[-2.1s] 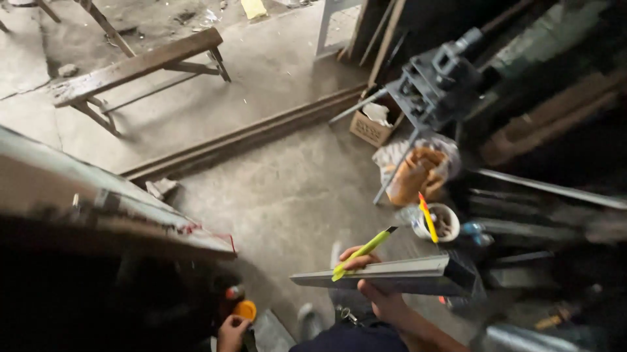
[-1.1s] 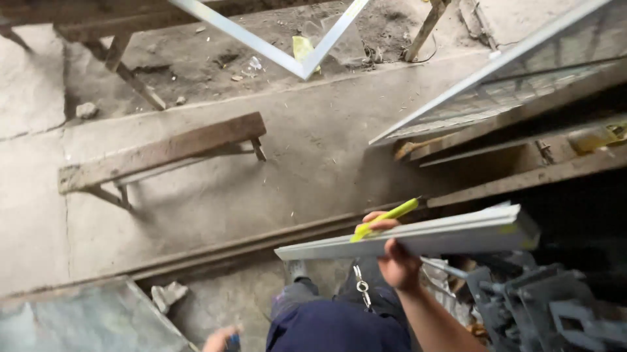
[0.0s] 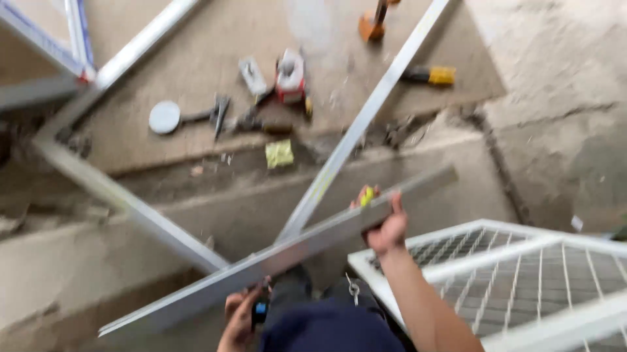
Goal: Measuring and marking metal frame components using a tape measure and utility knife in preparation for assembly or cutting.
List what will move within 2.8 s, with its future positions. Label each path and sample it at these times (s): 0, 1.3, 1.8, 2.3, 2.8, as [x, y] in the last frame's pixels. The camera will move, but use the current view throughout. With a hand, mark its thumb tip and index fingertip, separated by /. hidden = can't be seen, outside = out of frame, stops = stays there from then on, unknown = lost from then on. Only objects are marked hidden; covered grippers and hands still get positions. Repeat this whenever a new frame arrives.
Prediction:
short aluminum bar: [289, 252] [328, 84] [329, 53] [303, 43] [298, 40]
yellow-green utility knife: [366, 197] [415, 109] [377, 63] [339, 56] [336, 56]
blue tape measure: [260, 311] [332, 97] [326, 147] [343, 114] hidden
left hand: [263, 287]/[268, 291] [333, 73]/[327, 78] [336, 141]/[320, 141] [345, 117]/[329, 104] [337, 113]/[325, 99]
right hand: [401, 196]/[380, 193] [413, 136]/[416, 124] [371, 88]/[376, 78] [331, 79]/[335, 70] [330, 78]/[333, 66]

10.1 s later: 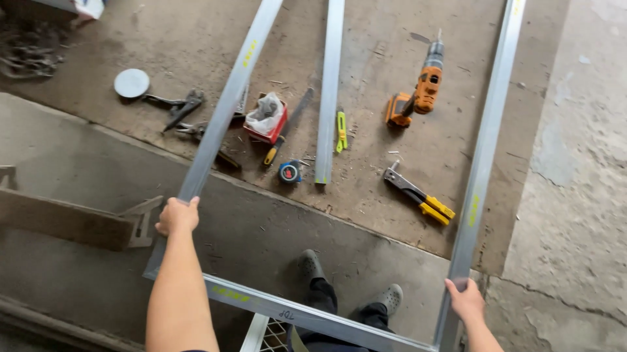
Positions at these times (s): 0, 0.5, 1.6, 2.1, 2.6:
yellow-green utility knife: [341, 130] [341, 130] [347, 134] [442, 236] [546, 349]
blue tape measure: [290, 173] [293, 172] hidden hidden outside
large rectangular aluminum frame: [358, 137] [359, 149] [362, 119] stops
left hand: [196, 197]/[178, 204] [295, 189]/[295, 163] unknown
right hand: [447, 280]/[459, 287] [447, 292]/[460, 299] [344, 149]/[352, 139] unknown

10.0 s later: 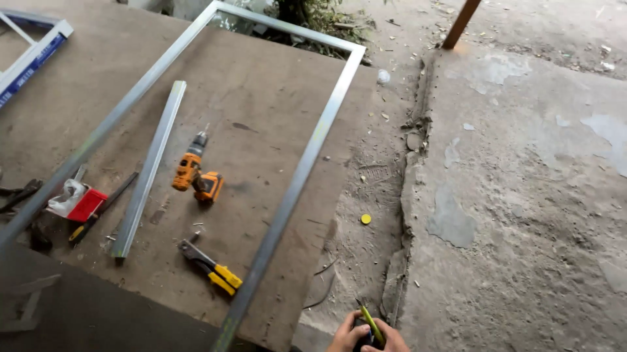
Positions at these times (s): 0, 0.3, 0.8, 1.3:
yellow-green utility knife: [370, 324] [421, 320] [420, 220] [376, 127]
blue tape measure: [364, 341] [399, 336] [399, 223] [362, 148]
left hand: [366, 325]/[367, 315] [406, 321]/[402, 305] [406, 211]/[405, 212] [355, 138]/[361, 141]
right hand: [361, 344]/[360, 319] [414, 334]/[405, 318] [410, 231]/[413, 228] [371, 134]/[375, 134]

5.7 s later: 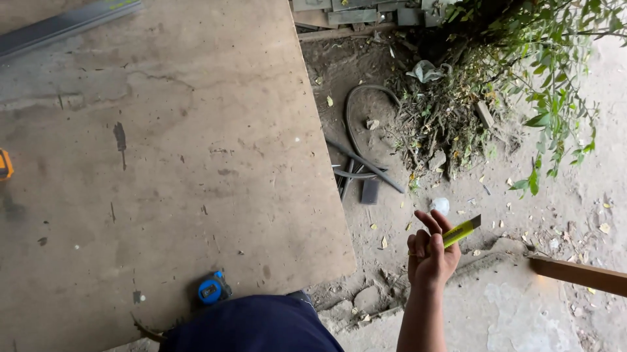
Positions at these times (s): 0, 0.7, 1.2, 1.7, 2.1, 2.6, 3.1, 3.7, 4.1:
yellow-green utility knife: [458, 233] [429, 245] [409, 275] [395, 296] [345, 285] [316, 284] [277, 286] [259, 299] [265, 284]
blue tape measure: [212, 289] [212, 289] [212, 289] [212, 289] [212, 289] [212, 289] [211, 290] [233, 320] [231, 307]
large rectangular aluminum frame: hidden [168, 125] [39, 205] [84, 195] [69, 196] [56, 196] [54, 184] stops
right hand: [437, 234]/[435, 213] [413, 245]/[406, 227] unknown

